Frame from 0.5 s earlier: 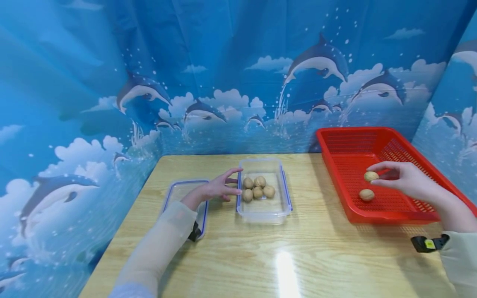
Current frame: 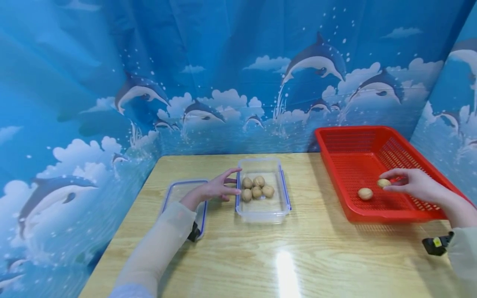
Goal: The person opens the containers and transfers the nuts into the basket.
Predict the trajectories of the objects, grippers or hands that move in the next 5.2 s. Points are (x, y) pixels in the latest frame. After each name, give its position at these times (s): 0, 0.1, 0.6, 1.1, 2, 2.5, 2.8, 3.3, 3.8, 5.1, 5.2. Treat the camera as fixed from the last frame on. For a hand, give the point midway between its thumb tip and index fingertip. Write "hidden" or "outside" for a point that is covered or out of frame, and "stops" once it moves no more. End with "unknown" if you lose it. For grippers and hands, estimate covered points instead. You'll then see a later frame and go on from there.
light brown walnut: (384, 183) (383, 185) (379, 193) stops
light brown walnut: (268, 191) (268, 191) (268, 191) (268, 191) (268, 191) (268, 191) (268, 191) (268, 191) (267, 191) (259, 205) (257, 205)
right hand: (381, 185) (381, 186) (376, 193) (375, 192) (336, 173) (292, 181) (275, 187) (265, 187) (264, 190) (258, 202) (257, 204)

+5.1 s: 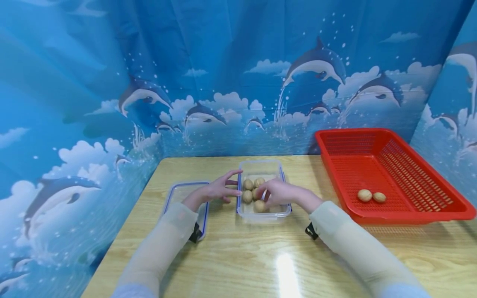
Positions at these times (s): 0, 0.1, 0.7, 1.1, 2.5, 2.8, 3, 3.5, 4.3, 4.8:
light brown walnut: (260, 206) (258, 206) (253, 207) (255, 201) (322, 178) (343, 176) (356, 174) (384, 176) (380, 183) (374, 187)
right hand: (259, 203) (258, 205) (253, 208) (255, 203) (321, 181) (342, 178) (355, 176) (382, 178) (379, 185) (373, 188)

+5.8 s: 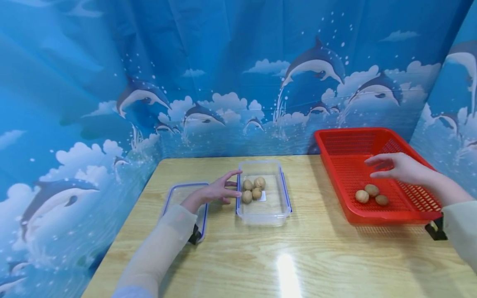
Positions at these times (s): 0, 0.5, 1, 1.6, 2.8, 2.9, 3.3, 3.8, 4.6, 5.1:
light brown walnut: (256, 194) (256, 194) (256, 194) (256, 194) (256, 194) (256, 194) (257, 197) (257, 196) (260, 186) (274, 166)
right hand: (367, 171) (348, 151) (304, 151) (271, 163) (257, 192) (256, 194) (256, 198) (256, 198) (258, 188) (272, 168)

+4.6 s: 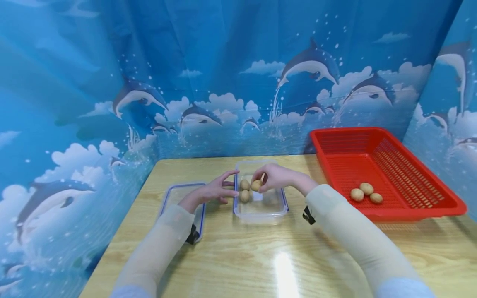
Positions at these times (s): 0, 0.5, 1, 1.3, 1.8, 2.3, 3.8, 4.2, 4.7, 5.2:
light brown walnut: (256, 185) (270, 165) (303, 148) (325, 145) (340, 152) (339, 167) (346, 179) stops
right hand: (255, 188) (269, 168) (301, 151) (322, 147) (337, 154) (337, 168) (341, 163) (332, 148) (292, 158) (265, 169)

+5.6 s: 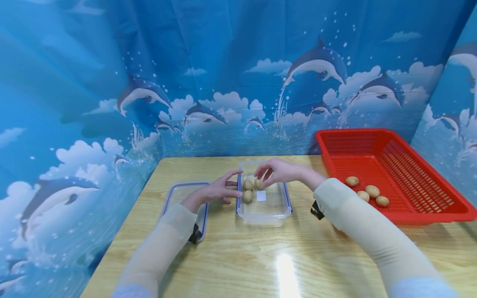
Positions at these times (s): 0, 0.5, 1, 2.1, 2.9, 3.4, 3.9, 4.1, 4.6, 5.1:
light brown walnut: (247, 196) (247, 196) (248, 198) (258, 186) (294, 172) (336, 167) (376, 169) (385, 172) (394, 182) (388, 190)
right hand: (258, 182) (255, 189) (250, 197) (255, 187) (292, 172) (333, 167) (373, 168) (381, 170) (389, 180) (385, 190)

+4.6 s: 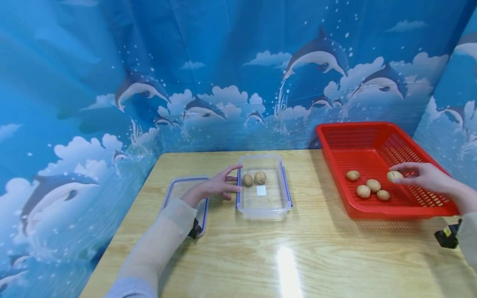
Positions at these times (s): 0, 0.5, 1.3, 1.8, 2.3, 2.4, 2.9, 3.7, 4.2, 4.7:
light brown walnut: (395, 177) (390, 185) (390, 191) stops
right hand: (390, 175) (386, 184) (384, 170) (351, 160) (302, 163) (294, 164) (267, 170) (257, 173) (256, 184) (256, 184)

